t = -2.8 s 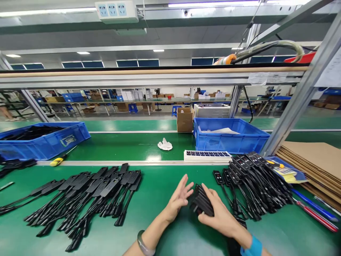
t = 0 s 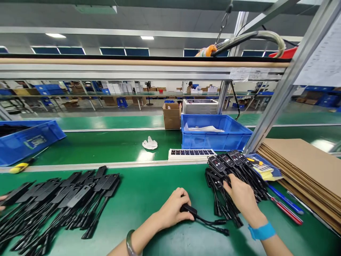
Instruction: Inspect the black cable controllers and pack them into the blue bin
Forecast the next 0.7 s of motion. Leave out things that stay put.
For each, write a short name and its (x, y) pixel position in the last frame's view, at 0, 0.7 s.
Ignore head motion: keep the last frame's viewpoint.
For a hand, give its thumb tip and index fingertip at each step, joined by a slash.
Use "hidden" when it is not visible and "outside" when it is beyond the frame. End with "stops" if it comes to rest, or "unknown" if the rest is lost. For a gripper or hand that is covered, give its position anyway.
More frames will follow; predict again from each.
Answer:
bunch of black cable controllers: (193, 213) (190, 230)
left hand: (197, 222)/(191, 210) outside/(189, 204)
right hand: (225, 180)/(227, 183) (209, 247)/(201, 235)

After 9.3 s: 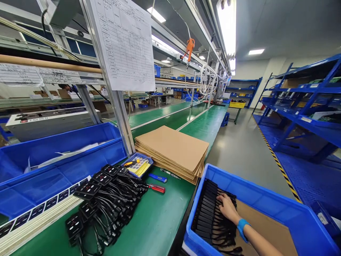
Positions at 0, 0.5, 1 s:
right hand: (223, 206)/(216, 200) (218, 196)/(215, 193) unknown

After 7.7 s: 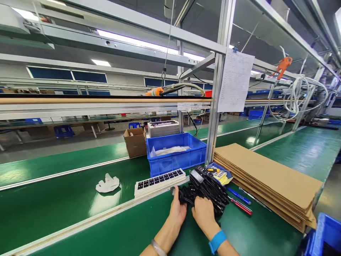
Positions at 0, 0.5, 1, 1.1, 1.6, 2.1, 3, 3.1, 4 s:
bunch of black cable controllers: (186, 195) (172, 210) outside outside outside (180, 250) (184, 255) outside outside
left hand: (178, 186)/(184, 188) (175, 207)/(175, 205) outside/(189, 228) outside/(186, 227) (180, 251)/(187, 229) (174, 229)/(178, 218) (180, 242)/(184, 237) outside outside
right hand: (197, 206)/(196, 203) outside/(173, 235) outside/(198, 228) outside/(195, 231) outside (191, 253)/(182, 227) outside/(186, 239) outside/(186, 235) outside/(187, 240)

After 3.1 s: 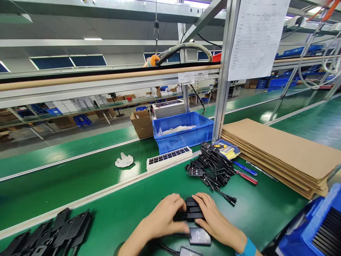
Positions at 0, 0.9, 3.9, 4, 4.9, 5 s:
bunch of black cable controllers: (192, 213) (190, 225) hidden hidden hidden hidden
bunch of black cable controllers: (207, 173) (207, 173) (207, 173) (207, 173) (197, 179) (199, 181)
left hand: (190, 231)/(186, 212) outside/(186, 247) (190, 178)/(190, 169) (191, 171)/(190, 163) (191, 186)/(194, 170) (190, 188)/(193, 170)
right hand: (200, 219)/(192, 198) (197, 250)/(193, 201) unknown

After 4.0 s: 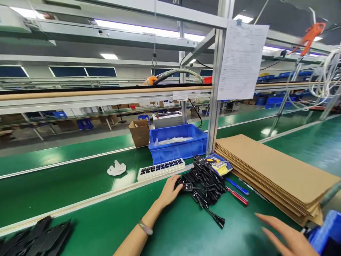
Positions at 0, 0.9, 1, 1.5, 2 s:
bunch of black cable controllers: (198, 189) (188, 195) (189, 197) (190, 240) (191, 232)
black cable controller: hidden hidden (195, 201) (193, 202) (197, 176)
left hand: (182, 185)/(182, 177) (180, 202)/(184, 184) (179, 204)/(184, 185) outside/(190, 222) (180, 249)/(185, 210)
right hand: (249, 222)/(242, 212) (193, 186)/(187, 183) (196, 187)/(193, 188) (200, 209)/(197, 203) (201, 188)/(199, 186)

